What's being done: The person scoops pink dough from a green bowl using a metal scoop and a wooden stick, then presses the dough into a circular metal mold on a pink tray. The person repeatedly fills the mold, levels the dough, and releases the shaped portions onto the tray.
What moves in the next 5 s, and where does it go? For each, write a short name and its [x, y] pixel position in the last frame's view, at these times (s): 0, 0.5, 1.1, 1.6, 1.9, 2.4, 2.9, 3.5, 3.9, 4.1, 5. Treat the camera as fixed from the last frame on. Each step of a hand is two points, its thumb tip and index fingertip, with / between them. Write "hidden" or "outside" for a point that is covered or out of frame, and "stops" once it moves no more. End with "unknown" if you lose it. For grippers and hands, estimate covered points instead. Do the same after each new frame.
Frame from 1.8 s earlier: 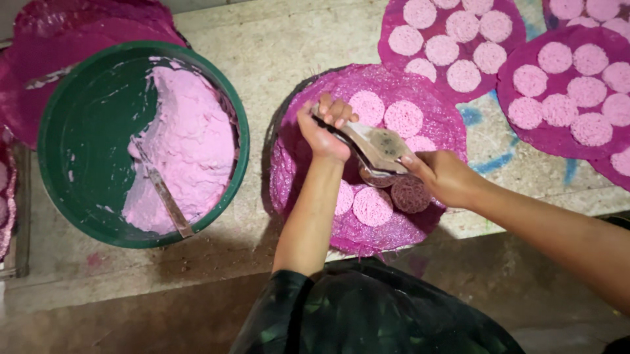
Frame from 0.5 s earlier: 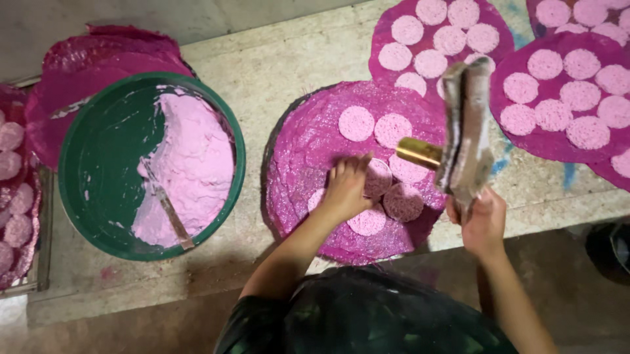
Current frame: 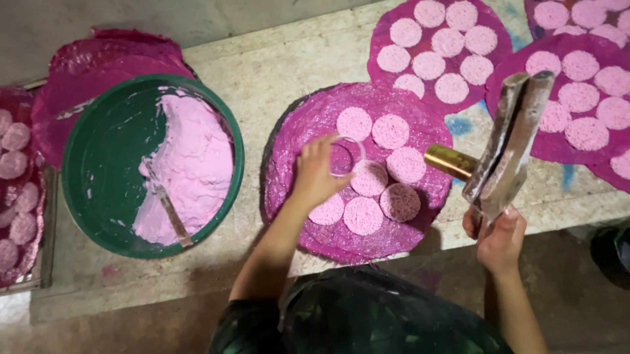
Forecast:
metal dough press with brass barrel: [495, 160] [470, 149] [280, 325] [47, 333] [13, 284] outside [5, 244] outside [19, 228] [30, 241] outside
thin circular ring mold: [345, 156] [340, 162] [329, 174] stops
long wooden-handled dough spatula: [168, 207] [168, 207] [168, 207] [168, 207] [168, 207] [147, 152] [125, 170] [88, 199] [85, 184] [94, 220] [105, 229]
left hand: [354, 180]/[335, 134] [350, 189]/[346, 174] [289, 306]/[307, 290] [68, 333]/[88, 311] [22, 323]/[50, 285] [15, 242]/outside [27, 240]/outside outside [37, 240]/[4, 211] [38, 247]/[12, 219] [20, 230]/outside
right hand: [516, 217]/[475, 199] [504, 202]/[468, 191] [313, 336]/[304, 275] outside/[122, 327] [20, 233]/outside [149, 160]/[156, 158] [137, 193]/[146, 191] [59, 218]/[59, 204] [26, 231]/[20, 224] [22, 266]/[11, 257] [76, 261]/[61, 242]

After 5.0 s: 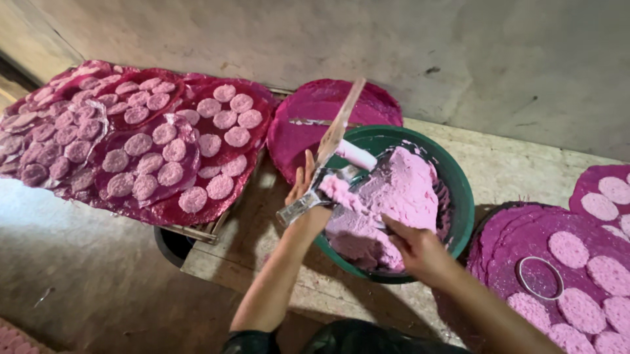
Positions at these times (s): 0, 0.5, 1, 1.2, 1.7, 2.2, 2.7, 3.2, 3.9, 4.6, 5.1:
metal dough press with brass barrel: [327, 177] [349, 217] [343, 213] [332, 207] [322, 197] [306, 179] [291, 165] [531, 283] outside outside [619, 263]
long wooden-handled dough spatula: [379, 222] [424, 231] [428, 230] [454, 225] [474, 234] [371, 230] [384, 233] [392, 229] stops
left hand: [337, 190]/[325, 162] [351, 236]/[361, 204] [352, 232]/[357, 209] [336, 225]/[338, 203] [327, 204]/[325, 198] [324, 190]/[304, 158] [311, 187]/[308, 177] [468, 307]/[474, 275] outside [557, 205]/[568, 198] [536, 206]/[544, 207]
right hand: [391, 239]/[384, 217] [384, 244]/[376, 226] [377, 235]/[367, 217] [412, 239]/[402, 225] [424, 239]/[414, 224] [383, 237]/[375, 217] [397, 255]/[380, 237] outside outside outside outside

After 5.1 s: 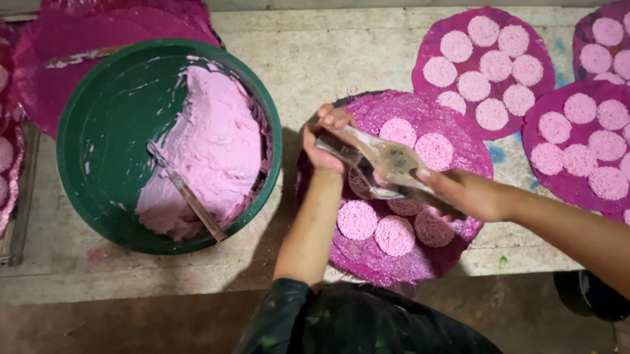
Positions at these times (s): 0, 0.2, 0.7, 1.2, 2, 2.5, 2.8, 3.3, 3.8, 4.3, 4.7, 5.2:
metal dough press with brass barrel: [387, 165] [390, 153] [383, 158] [386, 147] [504, 178] [536, 186] [510, 176] [386, 128] [377, 129] [361, 118] [372, 118] [378, 111]
thin circular ring mold: [366, 180] [366, 180] [366, 180] [366, 180] [362, 175] [349, 132] [357, 135] [361, 145] stops
left hand: [310, 120]/[321, 118] [311, 108]/[325, 104] [311, 107]/[325, 108] [314, 98]/[326, 97] [371, 191]/[359, 133] [345, 126]/[338, 95] [343, 118]/[340, 97] [301, 66]/[331, 79] [302, 80]/[320, 96] [286, 61]/[307, 81] [301, 58]/[321, 76] [320, 82]/[357, 96]
right hand: [418, 170]/[431, 207] [419, 163]/[432, 188] [417, 166]/[424, 203] [417, 158]/[423, 182] [531, 241]/[480, 199] [560, 258]/[512, 207] [535, 239]/[488, 205] [423, 132]/[422, 166] [407, 132]/[419, 156] [390, 124]/[397, 148] [404, 120]/[409, 140] [415, 121]/[417, 149]

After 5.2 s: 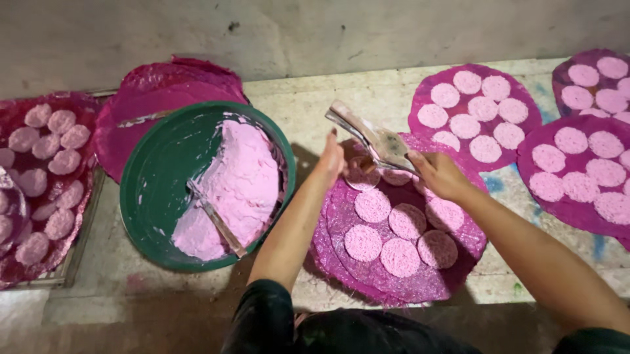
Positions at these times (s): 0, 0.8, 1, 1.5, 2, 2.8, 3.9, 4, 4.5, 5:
metal dough press with brass barrel: [382, 147] [488, 178] [502, 180] [482, 176] [426, 122] [300, 120] stops
thin circular ring mold: [361, 174] [366, 171] [374, 169] [366, 168] [300, 218] [247, 272] [257, 266] stops
round magenta mesh sheet with dough discs: [404, 216] [404, 216] [404, 216] [404, 216] [404, 216] [404, 216] [404, 216] [415, 216] [430, 220] [469, 234]
left hand: [330, 124]/[364, 135] [357, 192]/[369, 137] [359, 181]/[358, 123] [352, 156]/[350, 152] [276, 212]/[270, 210] [229, 273]/[220, 271] [332, 220]/[326, 208] [344, 208]/[336, 199] [347, 208]/[338, 193] [359, 197]/[363, 188]
right hand: [411, 151]/[418, 177] [505, 220]/[467, 227] [517, 224]/[478, 221] [497, 219]/[462, 212] [428, 170]/[419, 181] [333, 139]/[320, 127] [464, 181]/[465, 172] [478, 186]/[486, 176] [480, 182]/[484, 180] [488, 179]/[489, 176]

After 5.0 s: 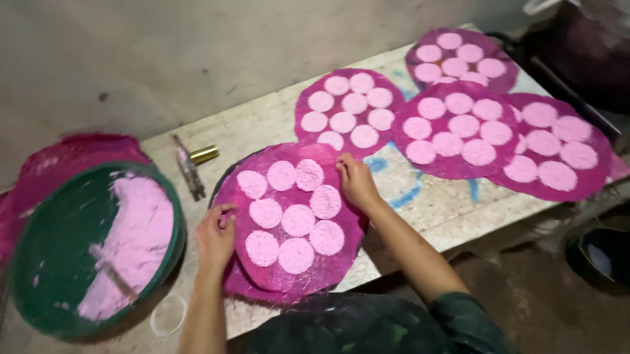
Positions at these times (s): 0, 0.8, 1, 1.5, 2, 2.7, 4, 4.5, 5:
metal dough press with brass barrel: [191, 164] [191, 164] [191, 164] [191, 164] [187, 168] [215, 160] [63, 352] outside outside
thin circular ring mold: [168, 316] hidden hidden hidden [173, 325] [257, 233] [268, 226] stops
round magenta mesh sheet with dough discs: [294, 216] [465, 169] [455, 171] [143, 246] [143, 246] [143, 246] hidden hidden hidden
left hand: [232, 217]/[233, 207] [399, 150]/[401, 141] [372, 157]/[376, 143] [197, 283]/[186, 272] [148, 340]/[139, 345] [222, 235]/[210, 223] outside outside outside
right hand: [339, 164]/[339, 161] [533, 174]/[539, 169] [520, 197]/[530, 189] [348, 169]/[345, 163] [194, 186]/[203, 170] [254, 195]/[245, 182] [151, 278]/[158, 260] outside [73, 254]/[82, 210]

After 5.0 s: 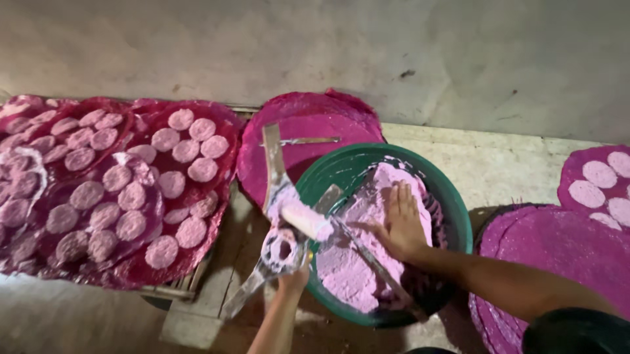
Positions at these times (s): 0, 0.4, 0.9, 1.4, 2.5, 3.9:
metal dough press with brass barrel: [285, 228] [281, 227] [284, 230] [289, 239] [292, 231] [300, 230]
long wooden-handled dough spatula: [379, 268] [379, 268] [379, 268] [379, 268] [399, 261] [382, 225]
left hand: [306, 243]/[299, 232] [302, 241]/[298, 228] [305, 241]/[301, 225] [310, 249]/[301, 238] [311, 243]/[300, 232] [321, 233]/[301, 206]
right hand: [372, 224]/[397, 187] [371, 208]/[377, 179] [370, 202]/[365, 169] [350, 223]/[350, 188] [411, 280]/[382, 256] [410, 262]/[393, 233]

